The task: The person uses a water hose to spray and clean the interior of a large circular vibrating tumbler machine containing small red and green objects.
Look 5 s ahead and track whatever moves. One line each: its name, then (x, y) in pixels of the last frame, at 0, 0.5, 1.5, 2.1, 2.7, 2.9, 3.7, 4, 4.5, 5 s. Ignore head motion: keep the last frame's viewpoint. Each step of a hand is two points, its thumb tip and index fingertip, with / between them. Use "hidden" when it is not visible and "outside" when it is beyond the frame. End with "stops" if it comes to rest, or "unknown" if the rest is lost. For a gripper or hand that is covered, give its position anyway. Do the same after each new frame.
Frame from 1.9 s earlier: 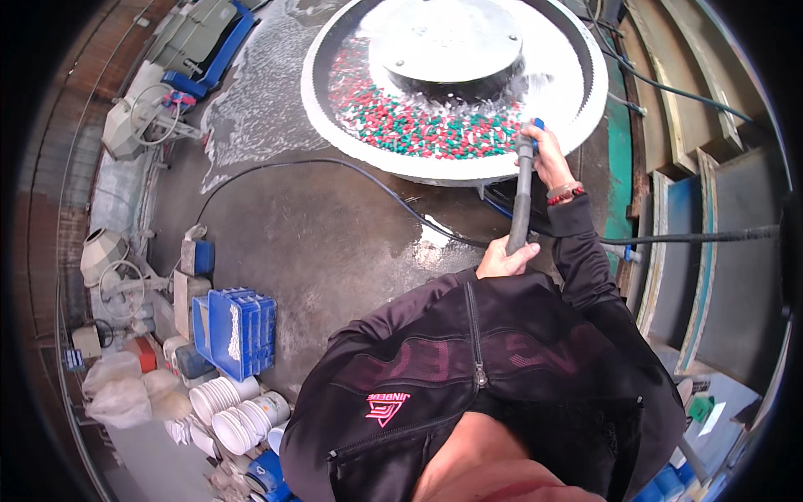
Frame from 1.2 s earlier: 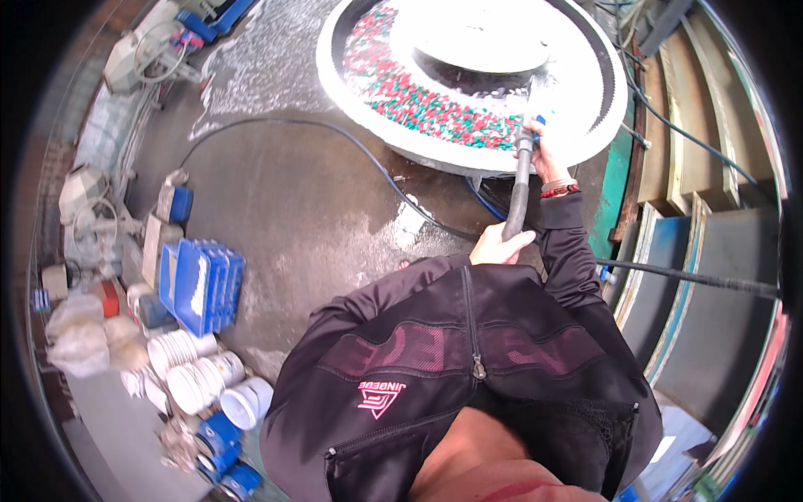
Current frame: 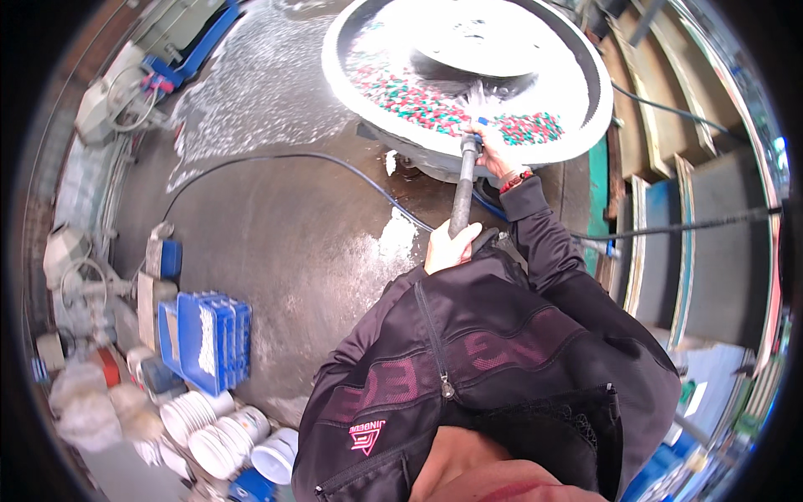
black water hose with blue valve nozzle: (463, 192) (509, 196) (391, 190) (343, 131) (296, 101) (274, 94) (260, 92) (263, 89) (269, 90) (255, 93)
left hand: (478, 227)/(470, 235) (515, 234)/(505, 239) (398, 232)/(408, 232) (324, 157)/(331, 169) (268, 110)/(278, 131) (249, 109)/(255, 126) (240, 109)/(242, 126) (250, 115)/(250, 116) (240, 101)/(247, 116) (231, 105)/(238, 117)
right hand: (468, 128)/(469, 130) (521, 136)/(522, 138) (372, 123)/(377, 111) (359, 80)/(365, 80) (322, 53)/(329, 55) (300, 50)/(307, 50) (282, 52)/(296, 43) (284, 45)/(292, 42) (300, 49)/(308, 50) (275, 61)/(279, 62)

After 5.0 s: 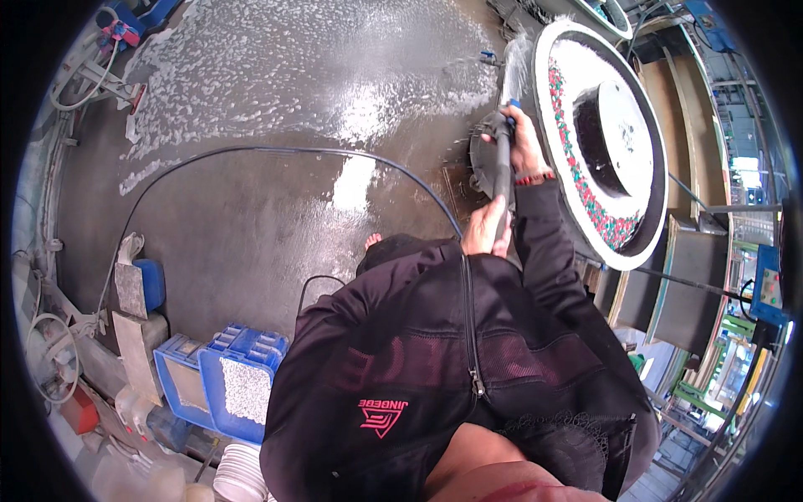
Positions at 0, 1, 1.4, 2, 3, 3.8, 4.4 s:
black water hose with blue valve nozzle: (503, 169) (415, 191) (510, 247) (564, 320) (670, 307) (679, 297) (691, 262)
left hand: (496, 195)/(506, 221) (439, 197)/(430, 207) (509, 258)/(504, 268) (561, 327)/(555, 334) (666, 319)/(660, 319) (677, 308)/(673, 307) (690, 272)/(685, 275)
right hand: (505, 108)/(504, 109) (511, 255)/(514, 251) (502, 335)/(502, 329) (498, 366)/(497, 361) (539, 372)/(537, 369) (571, 386)/(568, 384) (610, 342)/(607, 343)

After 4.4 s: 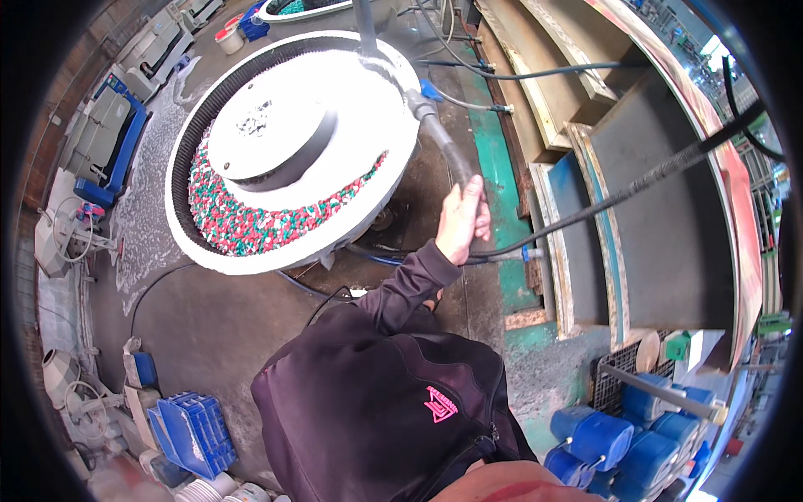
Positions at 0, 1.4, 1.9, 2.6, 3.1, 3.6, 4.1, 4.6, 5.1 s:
black water hose with blue valve nozzle: (452, 153) (459, 158) (443, 106) (456, 106) (453, 212) (392, 356) (276, 373) (210, 383) (179, 415)
left hand: (474, 178)/(480, 198) (474, 136)/(480, 145) (455, 109)/(461, 117) (464, 110)/(464, 119) (464, 213)/(472, 229) (413, 354)/(410, 348) (285, 375)/(294, 373) (220, 389)/(223, 380) (192, 427)/(195, 426)
right hand: (517, 386)/(515, 386) (521, 225)/(518, 223) (531, 205)/(528, 204) (527, 198)/(522, 197) (500, 202)/(493, 202) (457, 244)/(450, 247) (418, 253)/(420, 254) (232, 325)/(221, 319) (174, 375)/(158, 364)

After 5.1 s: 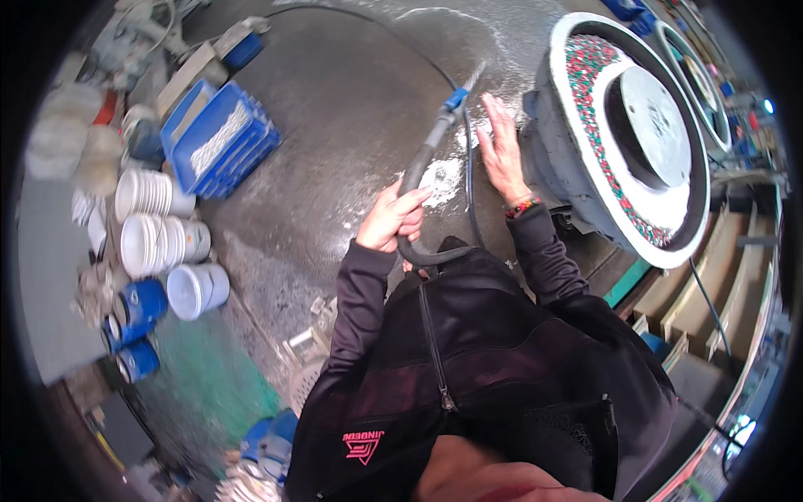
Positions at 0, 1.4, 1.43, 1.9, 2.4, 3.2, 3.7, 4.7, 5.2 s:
black water hose with blue valve nozzle: (423, 157) (422, 19) (423, 17) outside outside (462, 29) outside (463, 14) (464, 10)
left hand: (428, 191)/(425, 192) (410, 14)/(406, 16) (410, 11)/(406, 14) outside outside (469, 9)/(464, 11) outside/(476, 2) outside outside
right hand: (479, 129)/(487, 99) (459, 13)/(471, 19) (459, 12)/(470, 19) (477, 3)/(485, 14) (444, 203)/(445, 207) (469, 184)/(473, 186) (436, 196)/(438, 194) (456, 177)/(458, 177) (457, 174)/(459, 174)

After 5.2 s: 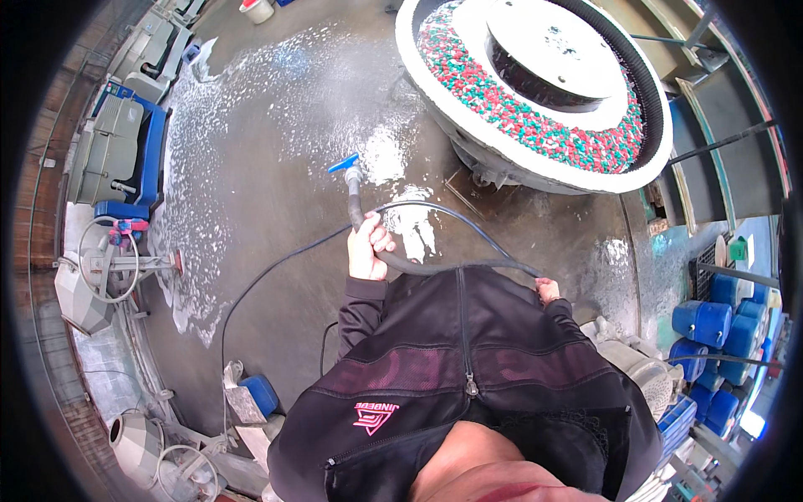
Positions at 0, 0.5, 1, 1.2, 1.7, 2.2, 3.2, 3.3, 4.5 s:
black water hose with blue valve nozzle: (355, 207) (366, 204) (397, 208) (394, 207) (379, 213) (367, 204) stops
left hand: (375, 215)/(374, 215) (389, 212)/(387, 215) (416, 216)/(412, 217) (414, 221)/(411, 220) (406, 229)/(404, 226) (387, 215)/(386, 214) (393, 211)/(389, 211) (395, 211)/(390, 212) (393, 206)/(392, 205)
right hand: (536, 284)/(534, 279) (537, 286)/(534, 282) (548, 308)/(544, 303) (543, 297)/(540, 294) (535, 289)/(532, 285) (529, 288)/(525, 281) (530, 288)/(528, 282) (531, 290)/(529, 285) (521, 266)/(517, 261)

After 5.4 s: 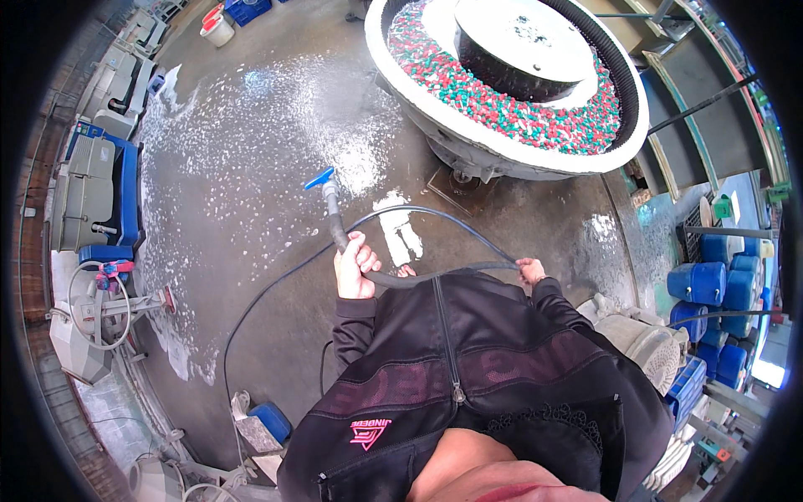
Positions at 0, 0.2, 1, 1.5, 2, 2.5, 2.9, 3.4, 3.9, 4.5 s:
black water hose with blue valve nozzle: (338, 228) (336, 231) (337, 227) (344, 229) (343, 229) (343, 224) (357, 211) (411, 197) (473, 170) (501, 161)
left hand: (361, 236)/(359, 237) (359, 237)/(357, 238) (364, 236)/(362, 235) (368, 234)/(366, 235) (367, 238)/(364, 237) (362, 230)/(360, 232) (375, 229)/(379, 233) (412, 230)/(427, 232) (481, 206)/(486, 214) (527, 209)/(517, 198)
right hand: (521, 266)/(515, 262) (517, 265)/(511, 258) (516, 268)/(510, 261) (519, 269)/(514, 264) (513, 266)/(511, 268) (509, 268)/(504, 263) (458, 192)/(453, 176) (404, 111)/(409, 99) (489, 70)/(470, 91) (505, 67)/(503, 87)

